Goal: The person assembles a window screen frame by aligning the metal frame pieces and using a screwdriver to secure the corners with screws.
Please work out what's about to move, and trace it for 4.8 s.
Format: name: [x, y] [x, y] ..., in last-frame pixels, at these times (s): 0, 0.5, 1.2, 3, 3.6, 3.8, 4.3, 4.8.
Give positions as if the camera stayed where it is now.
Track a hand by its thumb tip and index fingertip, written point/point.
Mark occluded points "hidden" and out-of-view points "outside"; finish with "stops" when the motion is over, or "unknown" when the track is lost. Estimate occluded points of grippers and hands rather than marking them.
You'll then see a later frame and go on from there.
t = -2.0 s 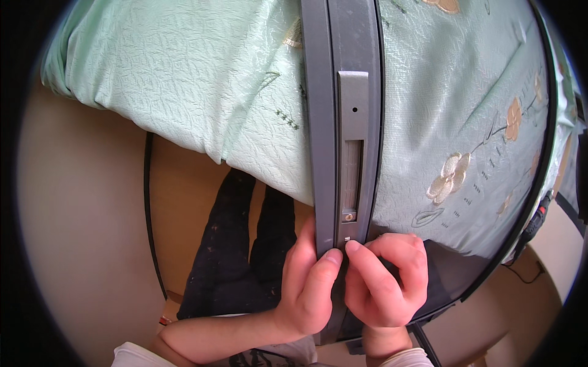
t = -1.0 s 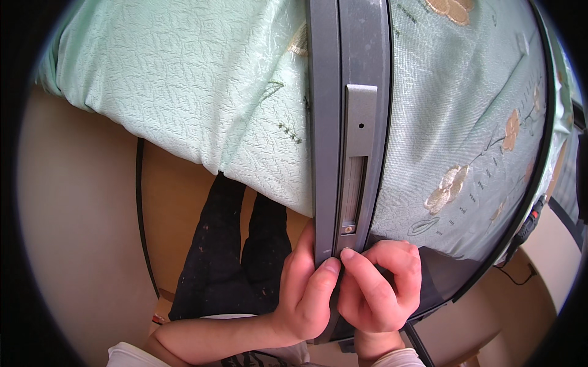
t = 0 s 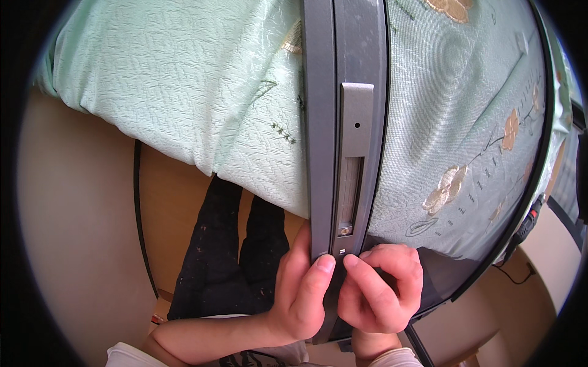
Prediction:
dark gray metal window screen frame: [349, 190] [344, 187] [344, 186] [388, 117] [472, 134] [509, 145] [510, 157] [506, 176]
left hand: [319, 261]/[338, 226] [321, 261]/[337, 223] [325, 265]/[322, 223] [308, 324]/[305, 313] [290, 335]/[298, 318] [288, 331]/[296, 313] [264, 273]/[266, 253] [237, 247]/[246, 243]
right hand: [351, 269]/[351, 257] [347, 270]/[345, 255] [346, 252]/[347, 228] [463, 263]/[477, 260] [506, 213]/[519, 207] [469, 266]/[484, 259] [299, 333]/[300, 321] [290, 325]/[291, 313]

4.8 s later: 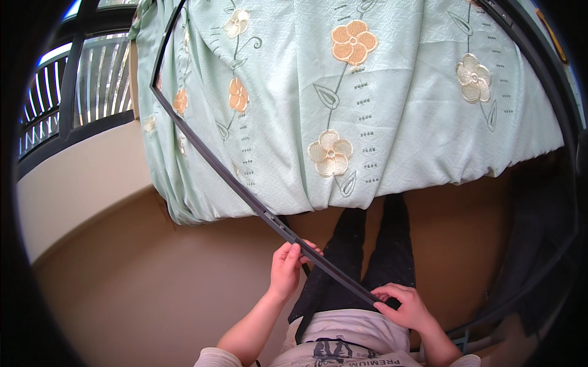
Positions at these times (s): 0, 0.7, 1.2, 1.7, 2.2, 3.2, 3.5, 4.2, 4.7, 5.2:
dark gray metal window screen frame: [501, 18] outside outside outside stops
left hand: [299, 245]/[310, 243] [273, 203]/[282, 210] [287, 149]/[279, 157] [329, 236]/[314, 228] [414, 300]/[411, 289] [464, 308]/[461, 301] [458, 323]/[453, 319] [460, 324]/[454, 321] [435, 343]/[429, 340] [405, 330]/[400, 328]
right hand: [377, 305]/[376, 293] [376, 309]/[379, 295] [393, 329]/[407, 319] [436, 346]/[445, 341] [460, 343]/[461, 340] [521, 345]/[522, 345] unknown

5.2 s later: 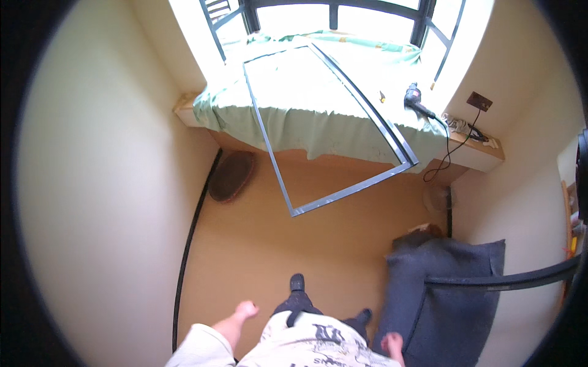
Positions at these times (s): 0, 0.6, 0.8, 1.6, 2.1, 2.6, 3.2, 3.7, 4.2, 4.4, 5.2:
dark gray metal window screen frame: [345, 84] [344, 76] [346, 80] [345, 77] [366, 104] [312, 200] [297, 196] [299, 201] [307, 209] stops
yellow and black screwdriver: [382, 96] [382, 96] [382, 96] [388, 99] [305, 251] [282, 245] [278, 241] [281, 241] [287, 240] [286, 240] [281, 237]
left hand: [258, 308]/[254, 310] [303, 220]/[304, 224] [290, 228]/[290, 231] [293, 227]/[292, 230] [287, 216]/[288, 216] [278, 211]/[286, 200] [281, 213]/[286, 203] [280, 211]/[285, 203] [281, 212]/[287, 205] [281, 211]/[287, 204] [281, 204]/[281, 210]
right hand: [388, 335]/[386, 336] [402, 169]/[401, 169] [398, 119]/[398, 120] [391, 105]/[390, 107] [305, 253]/[307, 249] [290, 246]/[291, 243] [287, 242]/[291, 238] [289, 242]/[294, 237] [293, 237]/[298, 230] [292, 238]/[297, 228] [287, 237]/[294, 228]

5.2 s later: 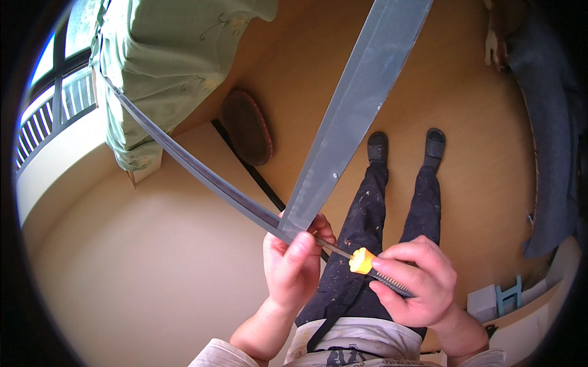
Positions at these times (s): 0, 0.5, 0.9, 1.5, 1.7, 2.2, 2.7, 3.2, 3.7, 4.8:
dark gray metal window screen frame: [363, 96] [385, 96] [383, 95] [374, 96] [372, 96] [374, 98] [381, 96] [376, 97] [379, 100] [380, 91]
yellow and black screwdriver: [367, 264] [389, 257] [394, 258] [390, 259] [390, 253] [384, 256] [387, 257] [384, 259] [388, 255] [398, 256]
left hand: [293, 231]/[311, 220] [282, 205]/[311, 193] [304, 217]/[327, 204] [348, 239]/[331, 202] [350, 241]/[327, 191] [348, 244]/[327, 195] [348, 246]/[329, 187] [344, 244]/[328, 191] [354, 243]/[334, 198] [324, 229]/[325, 202]
right hand: [381, 280]/[379, 259] [407, 273]/[402, 245] [402, 273]/[402, 262] [407, 293]/[415, 238] [455, 266]/[416, 229] [423, 269]/[400, 249] [420, 272]/[406, 246] [427, 274]/[399, 248] [418, 275]/[404, 244] [419, 274]/[415, 249]

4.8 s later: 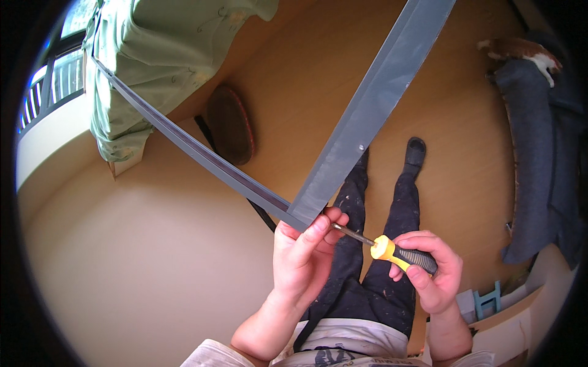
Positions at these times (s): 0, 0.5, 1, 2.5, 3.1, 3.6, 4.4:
dark gray metal window screen frame: [377, 96] outside outside hidden hidden hidden hidden
yellow and black screwdriver: [388, 250] [404, 314] [431, 166] hidden hidden hidden [120, 42]
left hand: [319, 222]/[319, 198] [302, 268]/[304, 281] [157, 169]/[166, 167] [124, 85]/[125, 98] [140, 107]/[140, 121] [145, 87]/[151, 95] [126, 162]/[128, 161]
right hand: [409, 267]/[403, 244] [408, 338]/[403, 307] [398, 136]/[399, 124] unknown

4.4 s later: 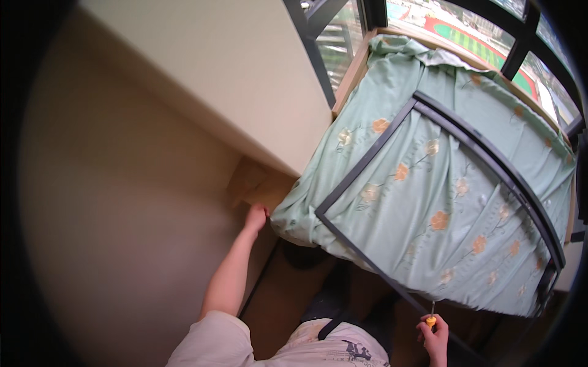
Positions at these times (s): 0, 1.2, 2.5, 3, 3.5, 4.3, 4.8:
dark gray metal window screen frame: [496, 165] [496, 165] [510, 193] [506, 190] [530, 200] [556, 228] [546, 222]
yellow and black screwdriver: [431, 321] [375, 309] [550, 295] [548, 285] [513, 297] [521, 317] [515, 318]
left hand: [270, 211]/[274, 215] [264, 187]/[263, 181] [321, 145]/[313, 141] [311, 156]/[304, 149] [506, 293]/[507, 289] [526, 320]/[523, 314] [521, 318]/[519, 313]
right hand: [428, 323]/[430, 319] [366, 310]/[369, 308] [548, 291]/[549, 295] [546, 281]/[547, 285] [513, 303]/[519, 297] [535, 302]/[537, 297] unknown

